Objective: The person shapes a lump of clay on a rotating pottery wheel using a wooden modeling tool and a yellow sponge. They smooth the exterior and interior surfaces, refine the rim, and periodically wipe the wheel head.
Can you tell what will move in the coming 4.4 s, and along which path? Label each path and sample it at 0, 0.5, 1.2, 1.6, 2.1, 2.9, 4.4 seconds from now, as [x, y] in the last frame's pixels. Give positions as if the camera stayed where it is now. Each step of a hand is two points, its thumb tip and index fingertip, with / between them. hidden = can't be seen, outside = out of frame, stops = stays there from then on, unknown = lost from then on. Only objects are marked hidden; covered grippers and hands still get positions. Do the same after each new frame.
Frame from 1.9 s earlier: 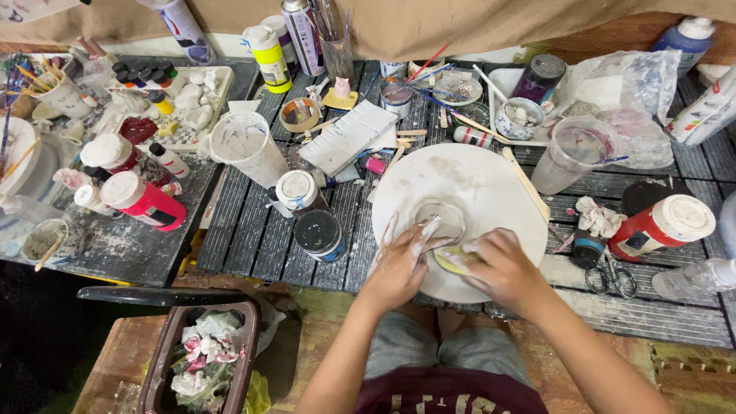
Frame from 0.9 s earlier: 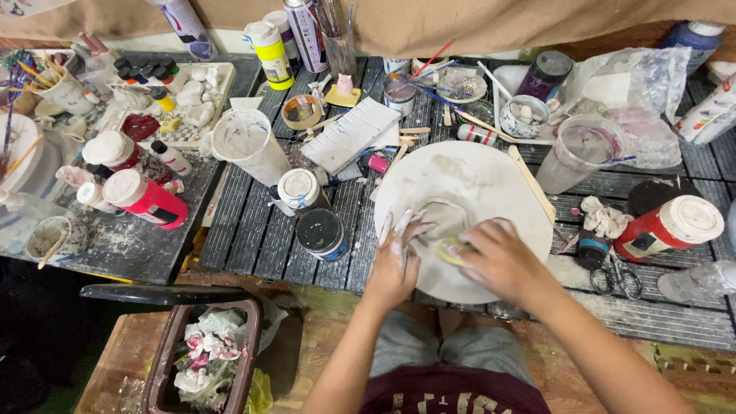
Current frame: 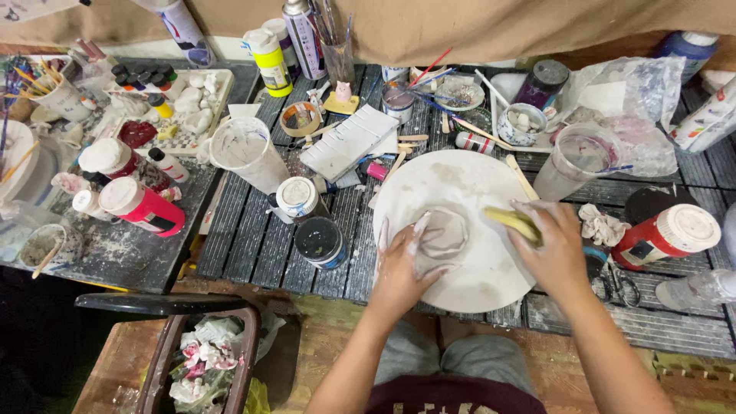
yellow sponge: [514, 223] [517, 231] [453, 234] [469, 212] [493, 212] stops
wooden modeling tool: [523, 182] [523, 182] [523, 182] [523, 182] [523, 182] [536, 199] [527, 255]
left hand: [446, 272]/[427, 218] [442, 258]/[427, 205] [445, 258]/[423, 201] [443, 257]/[421, 201] [440, 257]/[418, 198] [441, 257]/[396, 197] [443, 269]/[412, 195]
right hand: [511, 233]/[516, 206] [513, 239]/[513, 220] [451, 242]/[439, 229] [464, 225]/[452, 208] [543, 217]/[564, 201] [550, 225]/[559, 221] [542, 261]/[552, 258]

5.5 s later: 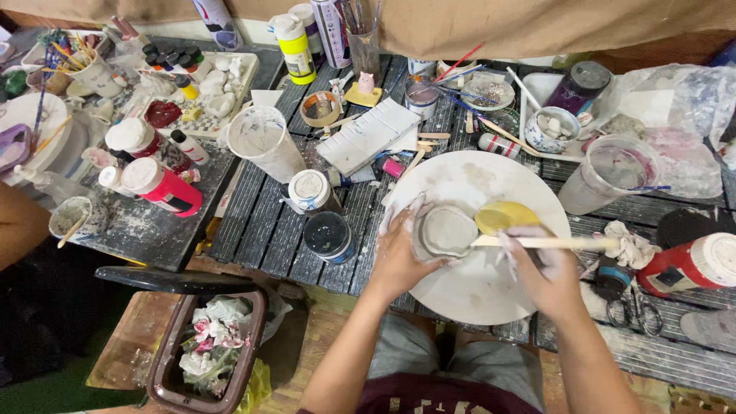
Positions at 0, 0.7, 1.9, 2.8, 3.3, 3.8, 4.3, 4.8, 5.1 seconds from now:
yellow sponge: [507, 220] [511, 188] [489, 185] stops
wooden modeling tool: [545, 243] [553, 210] [501, 220] [497, 230] [490, 244] [489, 244] [485, 246] [486, 244] [498, 238]
left hand: [452, 263]/[421, 194] [441, 263]/[420, 189] [458, 260]/[438, 181] [437, 261]/[414, 189] [443, 261]/[421, 190] [441, 260]/[420, 189] [442, 259]/[418, 186] [438, 261]/[425, 194] [436, 258]/[425, 193]
right hand: [509, 246]/[506, 236] [541, 211]/[537, 205] [485, 224]/[486, 213] [498, 233]/[496, 224] [489, 247]/[490, 240] [489, 249]/[486, 241] [484, 253]/[483, 244] [489, 247]/[485, 240] [496, 245]/[494, 237]

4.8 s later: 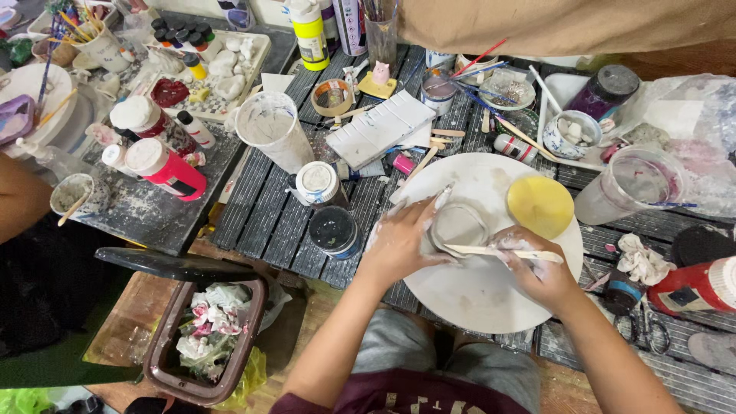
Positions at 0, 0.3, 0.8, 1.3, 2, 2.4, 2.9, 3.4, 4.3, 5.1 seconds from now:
wooden modeling tool: [504, 252] [518, 248] [513, 263] [509, 274] [495, 303] [492, 317] [486, 321] [486, 318] [494, 326] [485, 332]
small gray clay bowl: [458, 229] [460, 227] [461, 227] [464, 229] [461, 235] [472, 258] stops
left hand: [450, 263]/[442, 194] [448, 261]/[443, 193] [446, 270]/[444, 188] [446, 283]/[439, 195] [452, 296]/[434, 208] [432, 272]/[390, 209] [392, 253]/[378, 222] [380, 242]/[384, 210] [397, 246]/[382, 221] [397, 248]/[377, 225]
right hand: [505, 254]/[501, 246] [514, 252]/[512, 244] [513, 271]/[508, 259] [507, 281]/[502, 269] [488, 304]/[486, 292] [494, 321]/[487, 305] [473, 322]/[477, 314] [477, 319]/[476, 311] [487, 330]/[487, 314] [479, 332]/[483, 320]

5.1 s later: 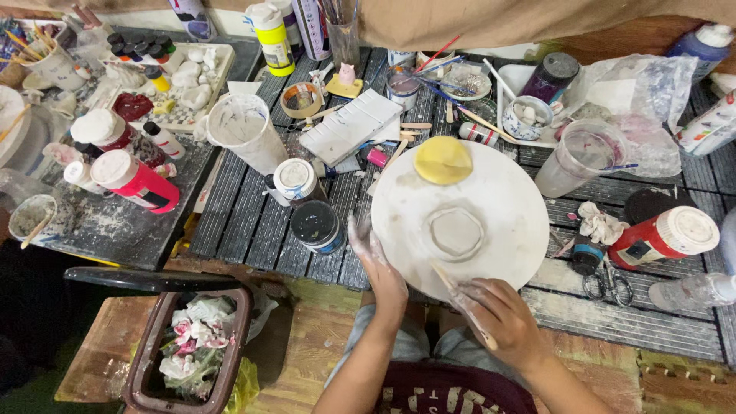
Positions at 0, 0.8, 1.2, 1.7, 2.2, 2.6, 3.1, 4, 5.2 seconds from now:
yellow sponge: [443, 160] [443, 160] [443, 160] [407, 201] [414, 210] [410, 193] [416, 212] [416, 223] [452, 164]
wooden modeling tool: [463, 305] [477, 306] [473, 308] [485, 292] [484, 305] [493, 289] [493, 285] [492, 256] [563, 234]
left hand: [374, 235]/[353, 216] [379, 238]/[363, 213] [386, 247]/[362, 224] [415, 238]/[375, 199] [424, 237]/[383, 188] [424, 218]/[384, 174] [407, 198]/[382, 173] [401, 211]/[387, 189] [433, 219]/[441, 193]
right hand: [458, 305]/[460, 293] [463, 307]/[464, 297] [471, 309]/[471, 294] [483, 302]/[478, 286] [480, 301]/[478, 290] [487, 297]/[485, 285] [489, 285]/[487, 274] [492, 268]/[490, 252] [562, 236]/[564, 228]

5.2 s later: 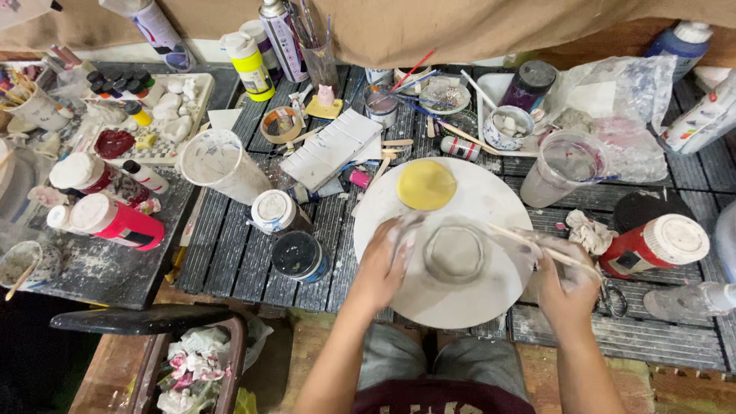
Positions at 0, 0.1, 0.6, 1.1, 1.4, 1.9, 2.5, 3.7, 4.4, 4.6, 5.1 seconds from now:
wooden modeling tool: [543, 248] [543, 239] [519, 223] [514, 237] [502, 235] [560, 228] [549, 233] [492, 253] [492, 254] [500, 251] [502, 250]
small gray clay bowl: [454, 253] [454, 253] [461, 259] [458, 246] [454, 241] [451, 241] [442, 245] [440, 246] stops
left hand: [408, 244]/[415, 217] [422, 238]/[430, 211] [429, 240]/[440, 213] [438, 240]/[448, 208] [436, 233]/[449, 210] [433, 232]/[446, 210] [431, 227]/[437, 208] [431, 226]/[443, 210] [436, 231]/[450, 212] stops
right hand: [542, 251]/[544, 242] [539, 243]/[540, 237] [516, 226]/[516, 213] [522, 244]/[526, 239] [518, 238]/[522, 232] [572, 230]/[554, 210] [525, 230]/[524, 225] [476, 251]/[473, 240] [477, 252]/[475, 241] [484, 251]/[481, 240] [485, 250]/[481, 237]

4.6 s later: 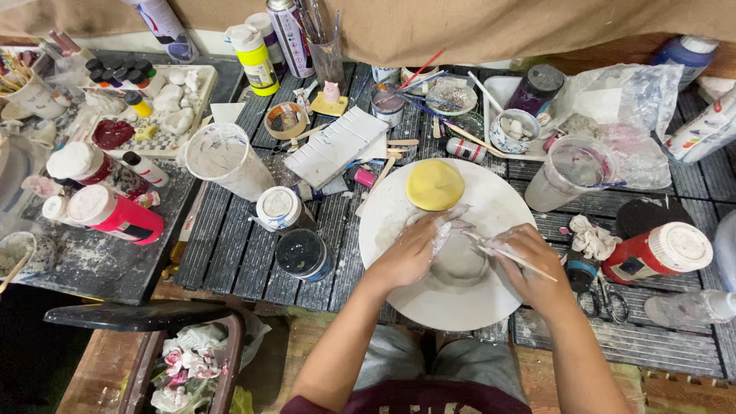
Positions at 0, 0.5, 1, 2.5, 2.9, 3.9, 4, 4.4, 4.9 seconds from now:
wooden modeling tool: [509, 255] [512, 254] [526, 254] [529, 248] [571, 248] [558, 256] [591, 249] [563, 244] [500, 241]
small gray clay bowl: [460, 258] [462, 257] [468, 253] [474, 252] [475, 250] [476, 251] [474, 250] [471, 244] [464, 252]
left hand: [443, 233]/[453, 212] [446, 232]/[458, 211] [453, 220]/[457, 204] [474, 216]/[481, 205] [488, 220]/[496, 212] [499, 225]/[510, 211] [485, 234]/[487, 201] [454, 280]/[446, 214] [441, 270]/[445, 211]
right hand: [493, 255]/[491, 243] [494, 253]/[490, 241] [509, 251]/[509, 242] [512, 247]/[514, 239] [544, 244]/[547, 235] [533, 253]/[536, 244] [559, 240]/[562, 233] [537, 237]/[540, 242] [479, 232]/[484, 242]

